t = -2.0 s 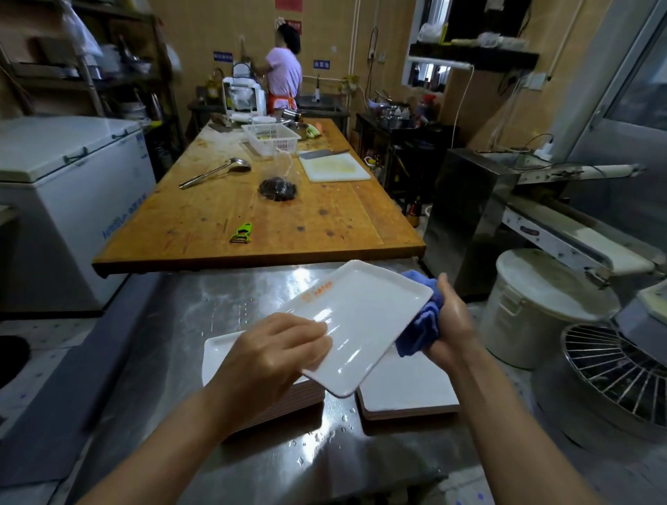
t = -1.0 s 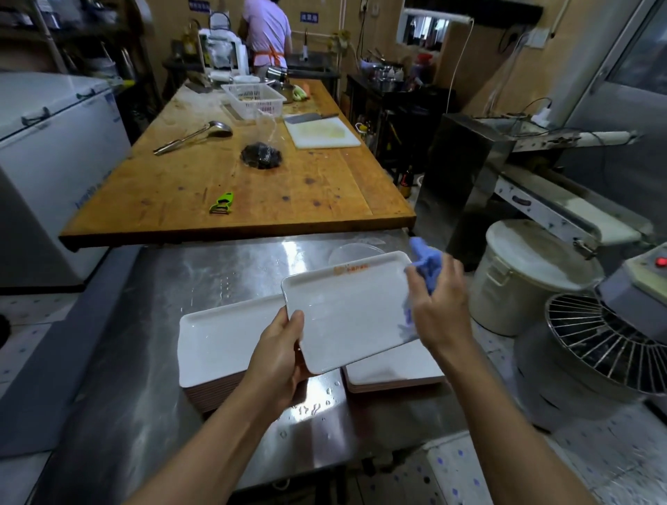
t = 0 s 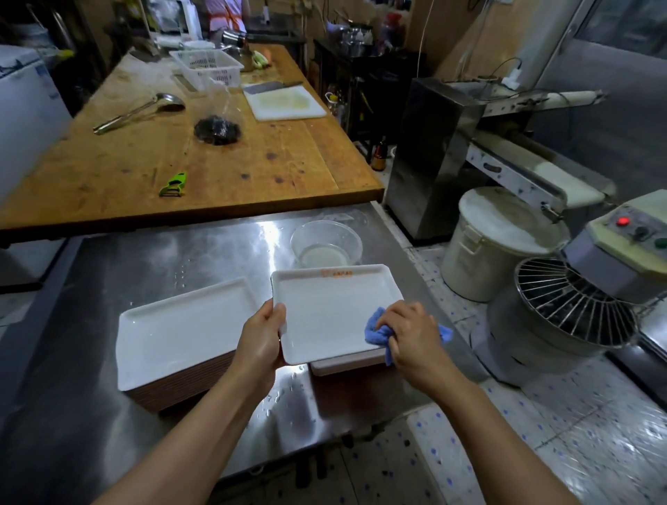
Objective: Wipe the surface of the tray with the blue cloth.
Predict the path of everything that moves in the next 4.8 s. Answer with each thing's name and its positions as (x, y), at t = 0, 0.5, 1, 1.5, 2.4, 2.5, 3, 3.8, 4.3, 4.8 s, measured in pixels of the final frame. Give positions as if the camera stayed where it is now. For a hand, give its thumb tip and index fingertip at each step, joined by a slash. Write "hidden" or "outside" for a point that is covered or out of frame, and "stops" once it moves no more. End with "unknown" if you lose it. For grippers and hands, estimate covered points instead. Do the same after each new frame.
blue cloth: (388, 331) (425, 322) (419, 328) (407, 329) (229, 320) (221, 323) (212, 308) (140, 357) (184, 356) (242, 305)
white rectangular tray with red underside: (338, 312) (359, 327) stops
left hand: (282, 305)/(299, 300) (310, 324)/(321, 322) (320, 327)/(308, 333) (321, 342)/(311, 332) (131, 367)/(113, 347) (129, 373)/(127, 344) (117, 381)/(124, 371) (113, 383)/(130, 365) (123, 365)/(123, 347) (117, 372)/(114, 371)
right hand: (393, 334)/(383, 340) (443, 326)/(428, 306) (434, 332)/(419, 310) (422, 330)/(406, 312) (246, 323)/(222, 320) (231, 320)/(224, 323) (206, 318)/(210, 292) (156, 364)/(134, 366) (193, 369)/(183, 370) (242, 322)/(235, 287)

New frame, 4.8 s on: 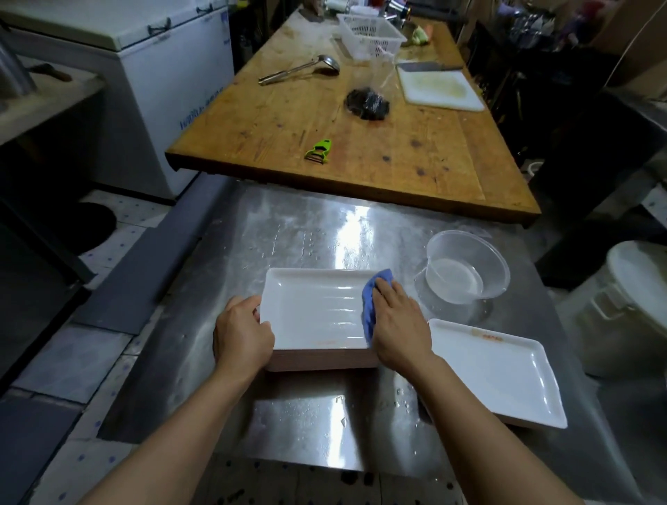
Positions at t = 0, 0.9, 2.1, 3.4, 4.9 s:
blue cloth: (375, 301) (379, 323) (377, 327) (423, 176) (526, 280)
white rectangular tray with red underside: (324, 308) (324, 308) (324, 308) (389, 298) (428, 266)
left hand: (255, 324)/(259, 326) (292, 324)/(280, 293) (329, 346)/(315, 303) (363, 252)/(377, 263) (361, 172)/(406, 233)
right hand: (371, 319)/(373, 279) (391, 331)/(387, 338) (393, 343)/(374, 345) (417, 205)/(414, 159) (516, 268)/(507, 232)

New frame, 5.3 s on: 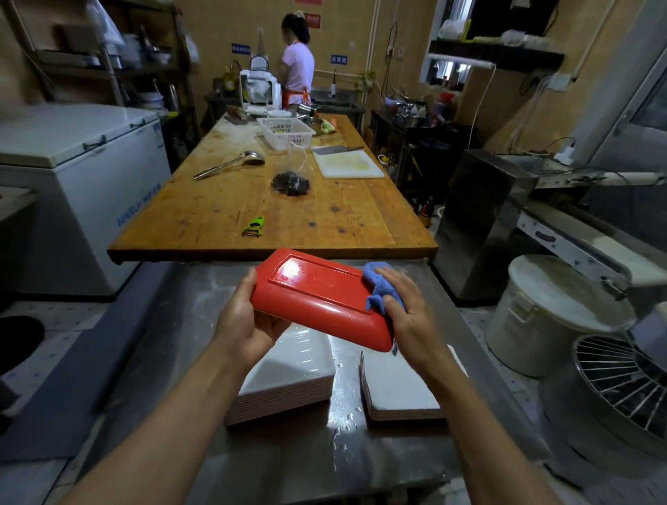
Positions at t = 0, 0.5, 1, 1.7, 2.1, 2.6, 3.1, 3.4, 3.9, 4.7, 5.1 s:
blue cloth: (380, 288) (322, 299) (336, 294) (463, 340) (509, 368) (516, 378) (516, 381) (486, 369) (369, 340) (300, 331) (236, 342)
white rectangular tray with red underside: (325, 300) (336, 301) (320, 305) (418, 296) (402, 359) (409, 373) (410, 376) (421, 375) stops
left hand: (259, 266)/(284, 271) (269, 275)/(310, 281) (287, 284)/(306, 290) (418, 314)/(413, 305) (435, 363)/(443, 356) (466, 399)/(456, 393) (469, 410)/(457, 378) (460, 393)/(439, 347) (275, 359)/(250, 329) (218, 380)/(218, 370) (221, 377)/(220, 369)
right hand: (381, 292)/(375, 266) (318, 326)/(313, 290) (338, 292)/(335, 264) (467, 333)/(463, 320) (515, 363)/(510, 349) (522, 371)/(515, 360) (522, 373)/(517, 362) (493, 361)/(486, 349) (375, 336)/(373, 325) (304, 338)/(304, 327) (246, 352)/(234, 336)

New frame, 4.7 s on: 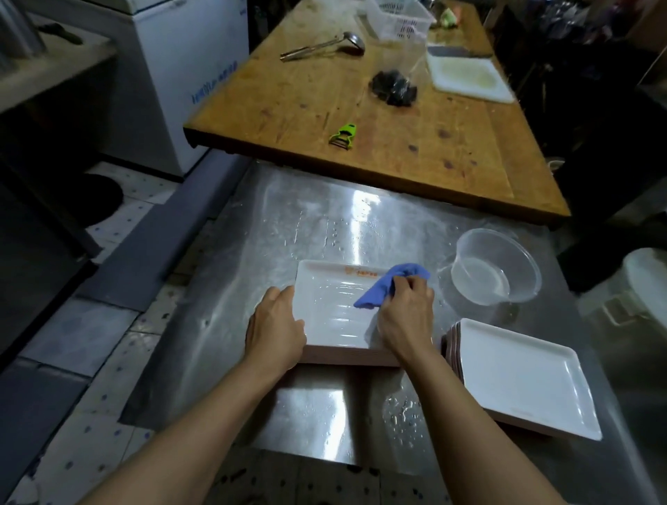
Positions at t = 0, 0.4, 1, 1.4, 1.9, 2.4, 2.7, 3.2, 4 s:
blue cloth: (392, 284) (317, 277) (317, 318) (390, 328) (421, 327) (472, 327) (497, 302) (481, 169) (531, 181)
white rectangular tray with red underside: (360, 306) (360, 306) (360, 306) (360, 306) (360, 306) (371, 293) (401, 264) (435, 287) (465, 273)
left hand: (294, 317)/(296, 307) (297, 315)/(297, 305) (290, 305)/(293, 300) (294, 308)/(288, 294) (376, 342)/(367, 326) (379, 316)/(377, 314) (387, 254)/(384, 257) (409, 238)/(426, 238) (407, 231)/(425, 236)
right hand: (397, 295)/(396, 281) (327, 293)/(314, 269) (333, 335)/(309, 331) (402, 344)/(387, 326) (431, 335)/(430, 310) (496, 327)/(483, 318) (521, 303)/(513, 286) (495, 199)/(483, 146) (552, 187)/(587, 118)

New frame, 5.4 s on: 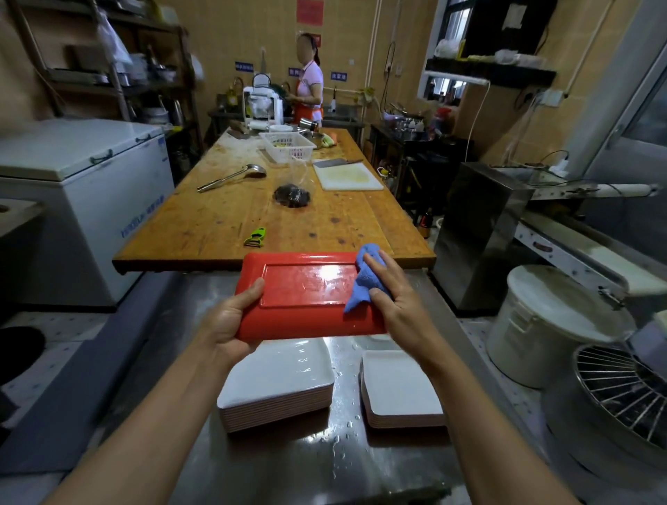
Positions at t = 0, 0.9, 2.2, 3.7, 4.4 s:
blue cloth: (366, 276) (287, 287) (418, 317) (496, 383) (486, 398)
white rectangular tray with red underside: (311, 295) (317, 294) (315, 287) (426, 385) (422, 386)
left hand: (271, 283)/(279, 283) (264, 280)/(290, 284) (262, 277)/(276, 282) (387, 386)/(405, 392) (355, 380)/(377, 380)
right hand: (370, 288)/(361, 252) (282, 300)/(271, 261) (425, 314)/(427, 290) (497, 381)/(505, 376) (471, 399)/(481, 396)

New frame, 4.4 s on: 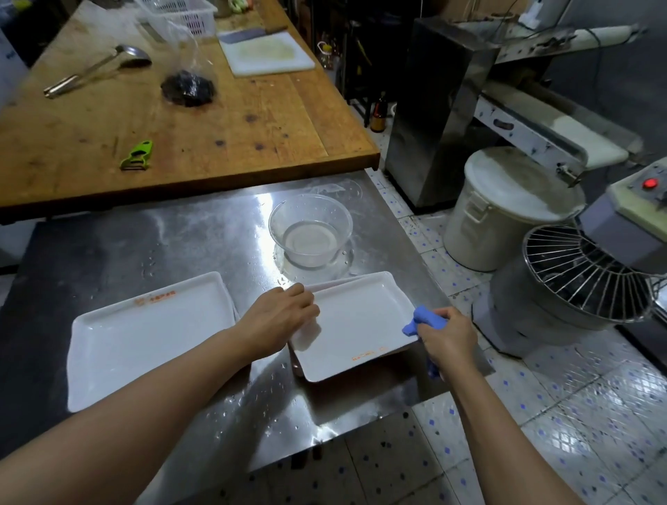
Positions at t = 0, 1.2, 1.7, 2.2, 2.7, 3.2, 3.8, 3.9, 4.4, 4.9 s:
blue cloth: (426, 323) (357, 294) (202, 305) (193, 308) (105, 321) (100, 364) (196, 335) (200, 324) (181, 326) (204, 312)
left hand: (270, 331)/(297, 325) (273, 338)/(268, 303) (84, 383)/(65, 360) (70, 391)/(74, 386) (73, 390)/(59, 393) (58, 394)/(78, 385) (84, 380)/(65, 373) (86, 380)/(65, 375) (86, 380)/(66, 369) (165, 369)/(163, 357)
right hand: (411, 325)/(421, 322) (358, 296)/(355, 282) (204, 313)/(200, 292) (205, 320)/(207, 306) (99, 331)/(113, 319) (105, 371)/(96, 367) (207, 348)/(203, 333) (212, 332)/(210, 316) (198, 332)/(185, 317) (222, 311)/(210, 309)

